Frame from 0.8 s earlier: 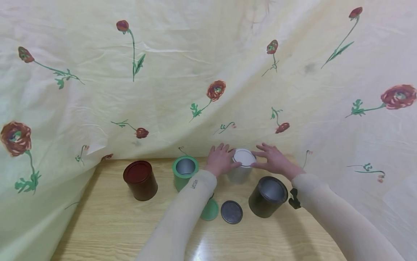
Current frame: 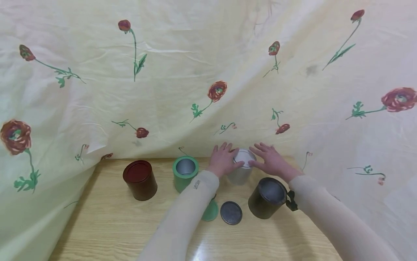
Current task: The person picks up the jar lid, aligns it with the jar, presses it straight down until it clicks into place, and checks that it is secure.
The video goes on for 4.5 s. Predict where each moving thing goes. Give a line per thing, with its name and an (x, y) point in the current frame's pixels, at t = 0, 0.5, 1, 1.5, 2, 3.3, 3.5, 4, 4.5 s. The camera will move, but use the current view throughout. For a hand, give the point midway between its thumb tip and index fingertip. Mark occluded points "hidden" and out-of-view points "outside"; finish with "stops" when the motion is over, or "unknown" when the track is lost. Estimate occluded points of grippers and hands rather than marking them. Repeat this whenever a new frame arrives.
right hand: (257, 155) (255, 158) (254, 159) (255, 159) (255, 157) (241, 169) (239, 173) (234, 181) (230, 188)

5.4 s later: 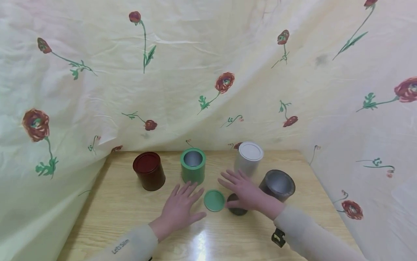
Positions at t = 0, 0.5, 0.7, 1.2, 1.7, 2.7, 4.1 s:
right hand: (229, 192) (228, 194) (227, 196) (227, 198) (228, 199) (227, 200) (224, 202)

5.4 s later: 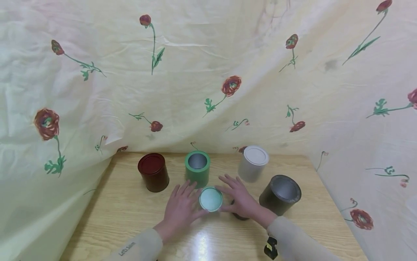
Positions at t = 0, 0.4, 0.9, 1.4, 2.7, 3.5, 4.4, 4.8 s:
green jar lid: (211, 199) (209, 196) (207, 190) (205, 182) (200, 167) (198, 159) stops
left hand: (211, 201) (209, 197) (207, 192) (205, 185) (200, 168) (199, 160) stops
right hand: (223, 199) (221, 196) (220, 190) (219, 183) (214, 168) (212, 160) stops

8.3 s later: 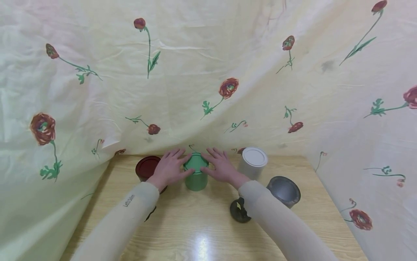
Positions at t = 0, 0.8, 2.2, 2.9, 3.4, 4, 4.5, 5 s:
left hand: (200, 162) (200, 163) (210, 171) (226, 189) (233, 199) (238, 204) (240, 204) (241, 206)
right hand: (208, 161) (208, 163) (227, 184) (238, 204) (244, 214) (253, 223) stops

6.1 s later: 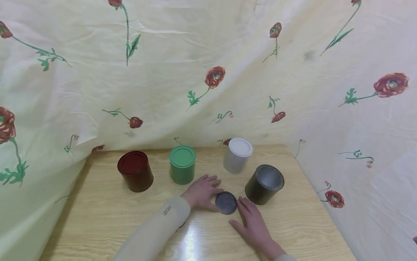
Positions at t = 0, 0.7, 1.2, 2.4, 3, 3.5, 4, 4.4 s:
dark grey jar lid: (226, 203) (224, 206) (224, 206) (221, 205) (220, 202) (219, 196) (219, 185) (220, 176)
left hand: (228, 201) (226, 205) (225, 204) (223, 203) (221, 200) (220, 195) (218, 184) (220, 175)
right hand: (241, 210) (238, 210) (238, 209) (235, 207) (235, 204) (235, 199) (235, 186) (236, 177)

